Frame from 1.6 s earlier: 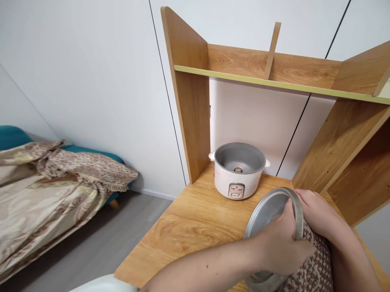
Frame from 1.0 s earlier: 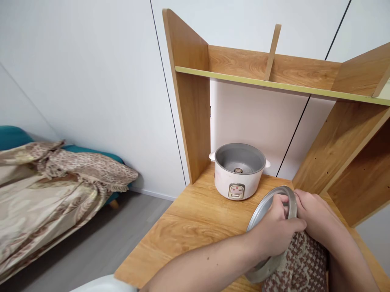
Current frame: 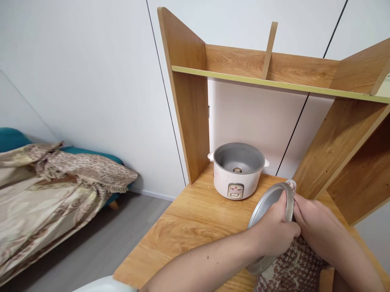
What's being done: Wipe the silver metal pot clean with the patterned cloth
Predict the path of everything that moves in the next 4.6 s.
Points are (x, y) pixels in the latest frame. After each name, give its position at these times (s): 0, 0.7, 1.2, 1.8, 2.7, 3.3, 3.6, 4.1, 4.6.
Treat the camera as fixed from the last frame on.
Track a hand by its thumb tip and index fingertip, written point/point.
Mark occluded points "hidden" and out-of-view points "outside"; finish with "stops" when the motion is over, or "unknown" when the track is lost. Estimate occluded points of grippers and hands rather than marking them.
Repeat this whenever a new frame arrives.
left hand: (297, 233)/(302, 208) (299, 233)/(306, 204) (296, 229)/(302, 204) (297, 230)/(303, 198) (298, 231)/(303, 193) (298, 231)/(303, 195) (298, 230)/(305, 197) (298, 230)/(305, 195) (297, 228)/(305, 194)
right hand: (293, 209)/(291, 215) (291, 195)/(295, 210) (293, 208)/(292, 212) (291, 191)/(293, 207) (290, 191)/(291, 206) (290, 195)/(291, 209) (290, 195)/(291, 208) (289, 191)/(291, 207) (289, 189)/(290, 205)

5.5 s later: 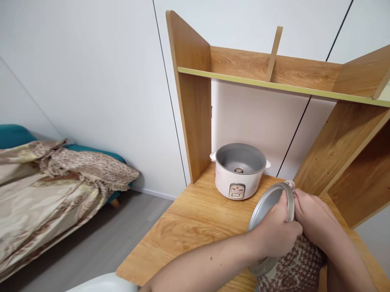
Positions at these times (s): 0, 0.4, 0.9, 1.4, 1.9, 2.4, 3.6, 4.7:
left hand: (297, 229)/(303, 199) (299, 229)/(305, 194) (298, 229)/(304, 196) (298, 230)/(305, 202) (300, 232)/(307, 199) (299, 231)/(306, 198) (299, 228)/(306, 197) (300, 229)/(308, 192)
right hand: (290, 196)/(292, 209) (291, 191)/(292, 206) (291, 199)/(292, 210) (292, 202)/(293, 211) (291, 197)/(293, 209) (290, 194)/(293, 207) (291, 192)/(293, 205) (294, 186)/(294, 200)

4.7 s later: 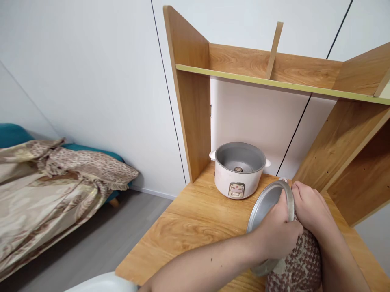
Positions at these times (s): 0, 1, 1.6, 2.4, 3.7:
right hand: (294, 185)/(294, 199) (292, 188)/(295, 201) (290, 185)/(293, 197) (290, 190)/(276, 188) (291, 197)/(282, 200)

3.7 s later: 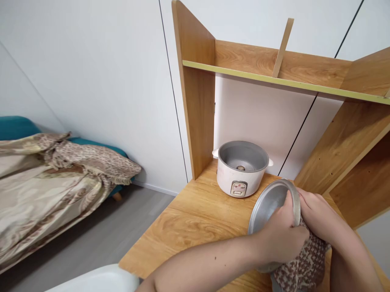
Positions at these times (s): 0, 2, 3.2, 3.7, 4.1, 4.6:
right hand: (295, 197)/(285, 201) (295, 193)/(288, 203) (302, 211)/(291, 208) (296, 197)/(290, 205) (295, 192)/(289, 204) (299, 207)/(291, 209)

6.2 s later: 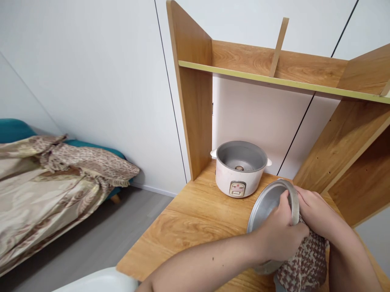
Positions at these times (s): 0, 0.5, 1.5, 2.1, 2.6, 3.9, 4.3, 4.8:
brown patterned cloth: (308, 255) (305, 258) (308, 255) (302, 259) (309, 256) (306, 255) (302, 258) (298, 258)
left hand: (305, 228)/(302, 195) (304, 228)/(302, 199) (301, 228)/(299, 206) (300, 230)/(299, 208) (302, 228)/(302, 205) (301, 226)/(302, 202) (298, 227)/(299, 204) (298, 227)/(299, 205)
right hand: (293, 192)/(289, 205) (298, 209)/(288, 206) (292, 191)/(290, 205) (294, 207)/(287, 207) (292, 191)/(291, 205) (295, 189)/(296, 200) (294, 194)/(297, 209) (293, 197)/(295, 213)

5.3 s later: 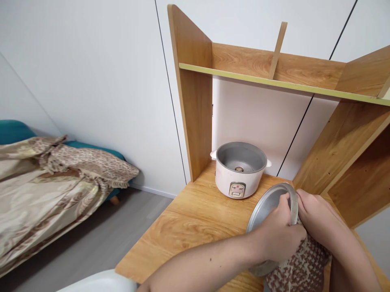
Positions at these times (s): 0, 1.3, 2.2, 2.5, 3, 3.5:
right hand: (293, 195)/(297, 211) (296, 201)/(297, 216) (292, 188)/(285, 193) (292, 193)/(285, 203) (291, 199)/(285, 205) (295, 208)/(287, 208)

